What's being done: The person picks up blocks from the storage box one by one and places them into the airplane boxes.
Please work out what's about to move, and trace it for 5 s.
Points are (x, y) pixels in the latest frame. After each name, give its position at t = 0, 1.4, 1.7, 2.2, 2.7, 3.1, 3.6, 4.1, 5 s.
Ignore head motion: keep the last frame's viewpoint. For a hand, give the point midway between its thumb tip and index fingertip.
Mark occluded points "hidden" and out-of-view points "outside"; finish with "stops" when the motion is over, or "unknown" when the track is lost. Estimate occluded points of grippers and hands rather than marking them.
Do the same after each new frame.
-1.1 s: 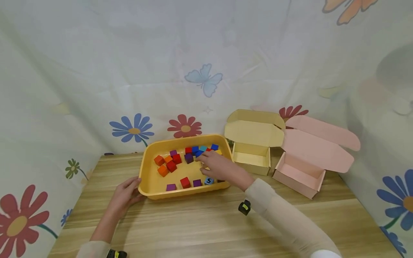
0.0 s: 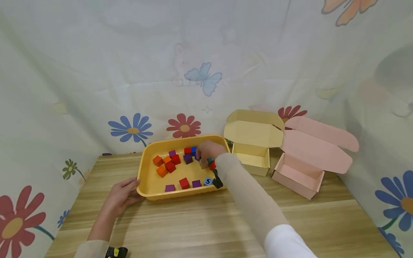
natural wood cube: (204, 163) (214, 151) (227, 149) (251, 154) (254, 161) stops
right hand: (197, 161) (208, 153) (220, 149) (245, 153) (247, 159) (249, 160) (244, 155) (221, 141) (185, 154)

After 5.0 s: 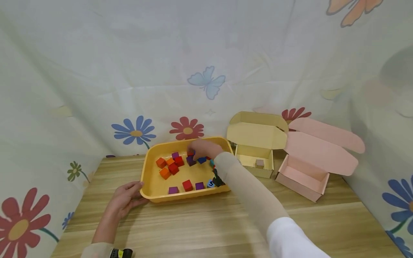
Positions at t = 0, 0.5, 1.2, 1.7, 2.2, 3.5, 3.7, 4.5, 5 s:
dark purple cube: (191, 161) (190, 161) (188, 161) (202, 146) (248, 145) (255, 156) (258, 159) (262, 162) (263, 163)
right hand: (188, 156) (186, 161) (183, 161) (198, 148) (243, 146) (250, 153) (251, 156) (256, 158) (245, 152)

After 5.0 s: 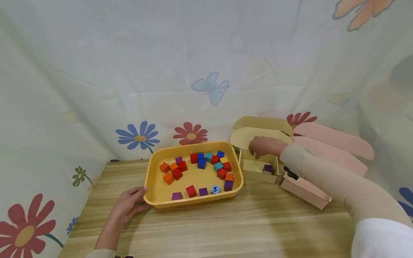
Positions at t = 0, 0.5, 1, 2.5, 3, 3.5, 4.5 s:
blue cube: (201, 164) (201, 164) (201, 164) (201, 157) (222, 149) (253, 155) (267, 161)
right hand: (249, 157) (215, 152) (197, 161) (197, 157) (220, 151) (248, 153) (259, 156)

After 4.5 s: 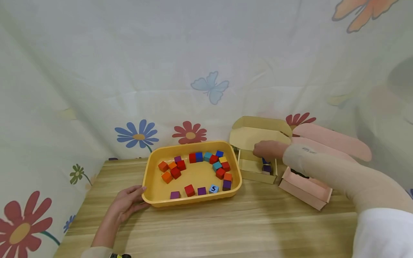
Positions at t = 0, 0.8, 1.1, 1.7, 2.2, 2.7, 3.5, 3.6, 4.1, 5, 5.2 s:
red cube: (181, 165) (181, 165) (181, 165) (181, 165) (181, 165) (181, 165) (181, 165) (181, 165) (180, 164) (202, 149) (212, 148)
right hand: (258, 155) (260, 160) (258, 165) (258, 167) (256, 165) (221, 152) (178, 164) (177, 165) (176, 166) (194, 152) (205, 151)

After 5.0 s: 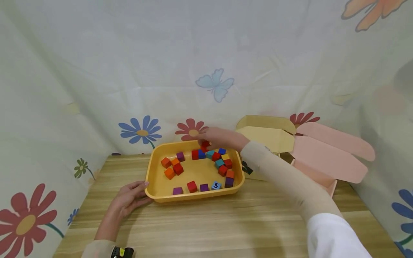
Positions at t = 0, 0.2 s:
red cube: (205, 146) (215, 146)
right hand: (197, 150) (208, 148)

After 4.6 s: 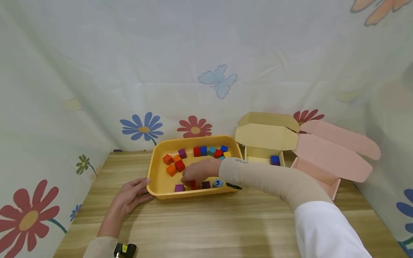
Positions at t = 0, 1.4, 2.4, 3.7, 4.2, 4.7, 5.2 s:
red cube: (192, 184) (245, 151) (267, 164) stops
right hand: (190, 185) (240, 152) (260, 164) (231, 154) (215, 151) (213, 155) (212, 155)

